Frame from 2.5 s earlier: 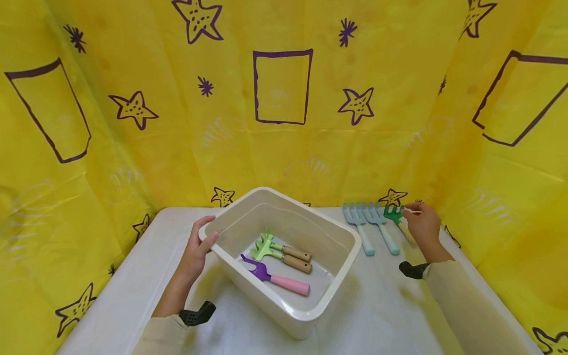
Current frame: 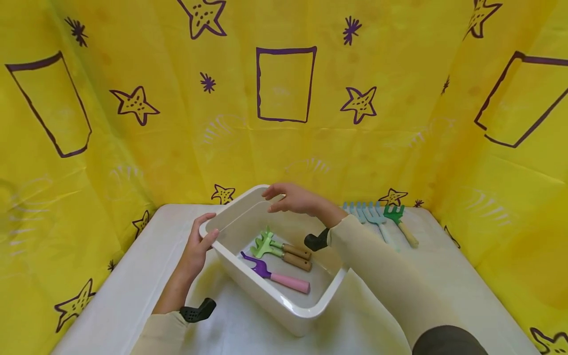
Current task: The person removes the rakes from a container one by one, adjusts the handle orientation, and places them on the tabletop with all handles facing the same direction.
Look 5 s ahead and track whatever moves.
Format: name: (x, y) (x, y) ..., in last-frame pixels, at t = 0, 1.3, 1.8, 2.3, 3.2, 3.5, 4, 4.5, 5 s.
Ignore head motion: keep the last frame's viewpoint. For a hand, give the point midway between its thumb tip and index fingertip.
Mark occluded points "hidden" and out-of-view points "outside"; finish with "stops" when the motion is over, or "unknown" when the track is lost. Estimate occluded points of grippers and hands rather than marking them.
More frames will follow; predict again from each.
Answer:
light green rake with wooden handle: (283, 255) (283, 255) (278, 251) (276, 246) (271, 245) (264, 230) (280, 204) (319, 193) (350, 195)
right hand: (261, 204) (271, 269) (269, 262) (274, 249) (269, 247) (267, 238) (282, 214) (320, 202) (351, 205)

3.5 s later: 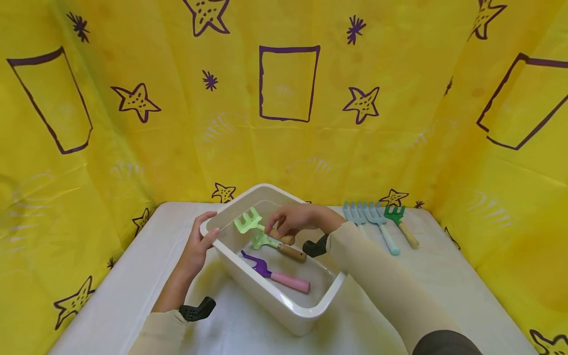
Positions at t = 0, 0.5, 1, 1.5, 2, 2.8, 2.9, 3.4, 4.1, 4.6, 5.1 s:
light green rake with wooden handle: (265, 230) (282, 204) (322, 193) (354, 196) (389, 211) (423, 233) (426, 236) (429, 246) (432, 248) (438, 242) (437, 235)
right hand: (268, 237) (284, 213) (322, 202) (353, 205) (389, 218) (418, 240) (421, 243) (435, 254) (442, 269) (449, 263) (451, 258)

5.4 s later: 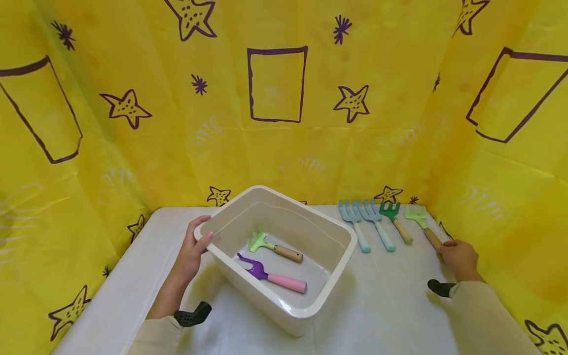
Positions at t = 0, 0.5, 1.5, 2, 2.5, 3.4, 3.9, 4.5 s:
right hand: (444, 250) (454, 233) (370, 169) (321, 167) (290, 188) (253, 213) (252, 227) (261, 248)

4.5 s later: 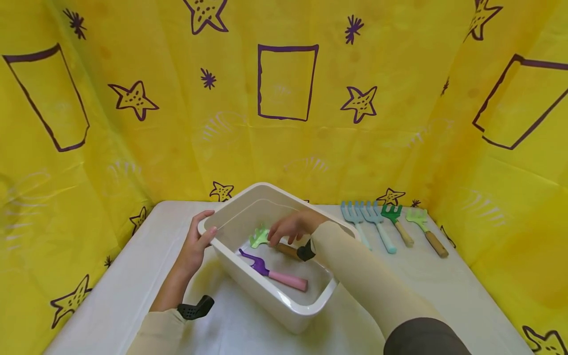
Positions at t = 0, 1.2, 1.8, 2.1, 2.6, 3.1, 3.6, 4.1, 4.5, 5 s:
light green rake with wooden handle: (276, 246) (274, 242) (268, 245) (262, 243) (257, 224) (272, 204) (305, 194) (339, 191) (359, 206) (365, 237)
right hand: (264, 245) (267, 250) (266, 255) (264, 251) (261, 234) (279, 217) (310, 205) (343, 203) (363, 219) (368, 251)

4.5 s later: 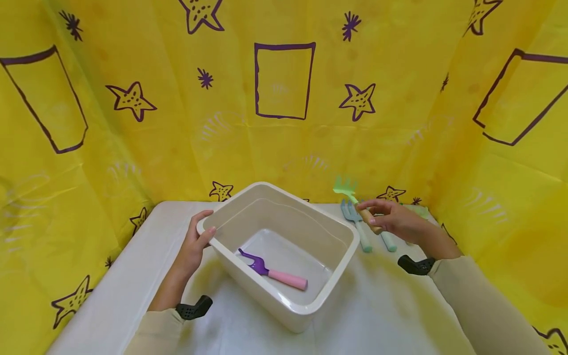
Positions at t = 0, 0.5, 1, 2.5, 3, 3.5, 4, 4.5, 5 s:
light green rake with wooden handle: (358, 205) (364, 236) (373, 265) (372, 276) stops
right hand: (361, 218) (367, 250) (377, 277) (374, 291) (375, 290) (376, 254) (351, 217) (309, 198) (270, 213)

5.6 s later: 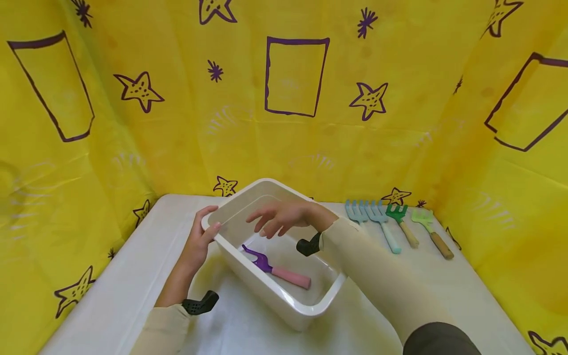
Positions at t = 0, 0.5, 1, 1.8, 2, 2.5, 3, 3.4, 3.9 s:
purple rake with pink handle: (274, 270) (274, 270) (276, 270) (277, 255) (277, 256) (279, 253) (279, 247) (280, 248) (275, 240)
right hand: (250, 230) (259, 259) (267, 279) (275, 271) (274, 271) (275, 264) (277, 255) (280, 257) (277, 248)

